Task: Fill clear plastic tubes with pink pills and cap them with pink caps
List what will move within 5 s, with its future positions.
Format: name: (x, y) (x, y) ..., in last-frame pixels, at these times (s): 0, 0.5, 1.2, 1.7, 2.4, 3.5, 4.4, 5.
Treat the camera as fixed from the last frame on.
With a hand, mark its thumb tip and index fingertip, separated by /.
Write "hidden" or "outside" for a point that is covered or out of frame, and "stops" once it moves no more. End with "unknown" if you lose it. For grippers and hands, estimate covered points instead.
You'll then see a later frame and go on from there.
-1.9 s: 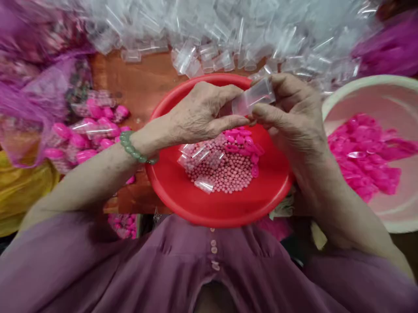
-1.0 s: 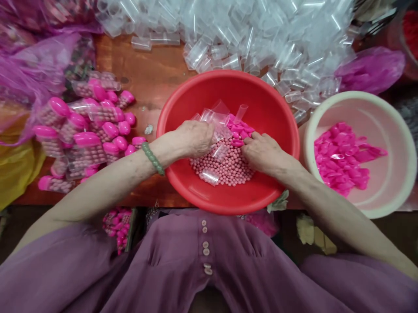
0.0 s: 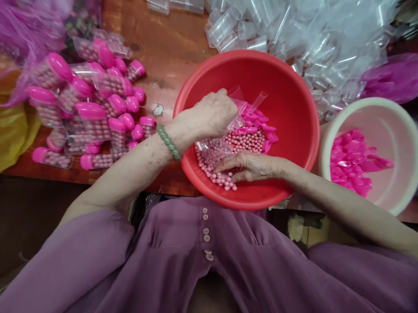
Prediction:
clear plastic tube: hidden (255, 139) (241, 135) (229, 121) (235, 116) (223, 110) (227, 123) (228, 128)
pink cap: hidden hidden hidden hidden hidden (292, 100) (254, 139) (257, 118)
left hand: (222, 124)/(226, 122) (256, 130)/(264, 108) (249, 144)/(258, 138) (239, 141)/(246, 117) (244, 132)/(250, 123) (240, 125)/(239, 109) (245, 135)/(245, 124) (244, 143)/(244, 142)

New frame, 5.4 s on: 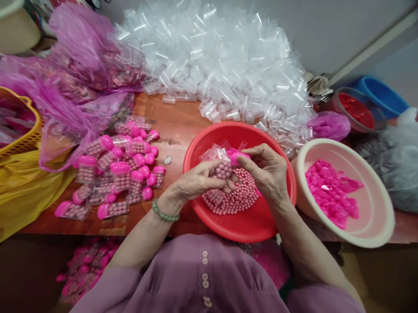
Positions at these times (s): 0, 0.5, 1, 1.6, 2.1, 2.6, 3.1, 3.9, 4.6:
pink cap: (240, 158) (252, 161) (249, 162) (230, 154) (229, 152) (224, 153) (224, 157) (222, 157) (218, 158)
left hand: (232, 186)/(239, 173) (230, 182)/(238, 172) (230, 176)/(237, 171) (230, 171)/(236, 167) (230, 169)/(236, 165) (228, 168)/(235, 167) (229, 165)/(230, 174) (224, 160)/(226, 171) (226, 157)/(224, 168)
right hand: (237, 157)/(241, 156) (246, 161)/(249, 158) (242, 161)/(247, 160) (234, 152)/(236, 147) (232, 152)/(234, 149) (224, 153)/(227, 153) (227, 160)/(226, 158) (214, 175)/(218, 145) (210, 176)/(212, 144)

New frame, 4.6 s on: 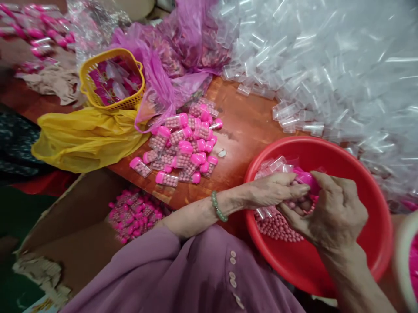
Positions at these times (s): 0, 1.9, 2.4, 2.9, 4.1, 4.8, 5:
clear plastic tube: hidden (297, 181) (276, 209) (281, 212) (308, 224) (304, 200) (295, 193)
right hand: (279, 194)/(310, 164) (291, 184)/(292, 173) (278, 221)/(283, 223) (279, 226)/(286, 234) (317, 216)/(309, 221) (301, 206)/(295, 204) (288, 210)/(275, 201)

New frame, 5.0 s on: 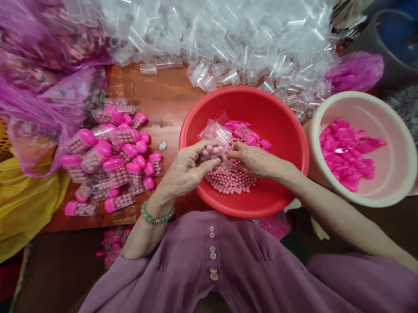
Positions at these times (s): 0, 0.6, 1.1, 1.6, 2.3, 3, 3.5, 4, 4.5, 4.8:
clear plastic tube: (213, 152) (201, 144) (214, 149) (212, 145) (211, 145) (192, 136) (201, 139) (204, 138) (213, 146) (217, 147)
pink cap: hidden hidden hidden (241, 141) (249, 136) (221, 146) (226, 146) (242, 136) (224, 133) (229, 132)
left hand: (222, 158)/(223, 149) (213, 157)/(215, 141) (224, 154)/(225, 149) (228, 147)/(223, 147) (230, 150)/(228, 144) (210, 133)/(206, 132) (223, 143)/(214, 137) (217, 138)/(220, 137) (230, 147)/(225, 156) (234, 150)/(228, 156)
right hand: (237, 163)/(226, 161) (227, 151)/(226, 148) (247, 127)/(249, 130) (246, 146)/(239, 144) (252, 129)/(248, 122) (229, 149)/(236, 140) (230, 160)/(220, 126) (237, 141)/(235, 127) (223, 136)/(216, 125) (229, 135)/(220, 129)

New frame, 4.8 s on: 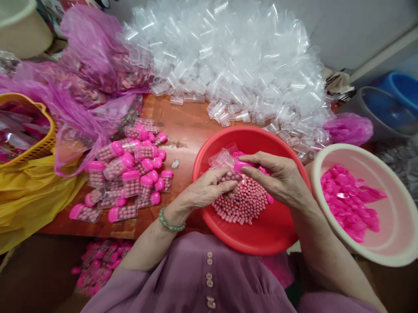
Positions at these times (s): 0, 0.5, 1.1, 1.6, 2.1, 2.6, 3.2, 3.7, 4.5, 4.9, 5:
pink cap: (242, 167) (241, 167) (245, 162) (241, 168) (256, 169) (248, 167) (252, 157) (246, 166) (240, 168) (234, 166) (234, 167)
left hand: (246, 183)/(239, 187) (246, 183)/(236, 189) (242, 178)/(235, 185) (244, 178)/(235, 185) (244, 178)/(237, 182) (239, 197)/(242, 178) (233, 182)/(245, 175) (245, 198)/(251, 185) (247, 189)/(243, 186) (244, 181)/(241, 184) (244, 183)/(241, 186)
right hand: (243, 169)/(235, 163) (240, 169)/(234, 160) (244, 165)/(238, 157) (241, 169)/(235, 164) (254, 172)/(249, 164) (246, 169)/(240, 161) (253, 157)/(252, 144) (245, 168)/(245, 155) (240, 170)/(238, 159) (226, 187)/(232, 155) (228, 186)/(231, 157)

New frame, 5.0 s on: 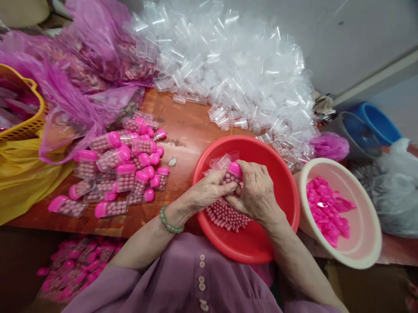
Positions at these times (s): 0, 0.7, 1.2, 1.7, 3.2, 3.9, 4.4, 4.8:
clear plastic tube: (232, 180) (231, 181) (230, 183) (231, 184) (230, 182) (238, 175) (232, 183) (226, 190)
pink cap: (235, 170) (234, 173) (234, 175) (237, 178) (233, 173) (244, 163) (238, 171) (230, 177)
left hand: (246, 185)/(240, 188) (249, 186)/(242, 190) (247, 188)/(238, 189) (243, 191)/(244, 190) (246, 184)/(238, 191) (227, 153)/(239, 165) (232, 154)/(248, 172) (228, 159)/(244, 178)
right hand: (226, 187)/(234, 159) (226, 191)/(231, 160) (224, 192)/(228, 162) (239, 179)/(233, 169) (223, 191)/(230, 163) (228, 179)/(246, 152) (224, 190)/(232, 162) (221, 195)/(226, 168)

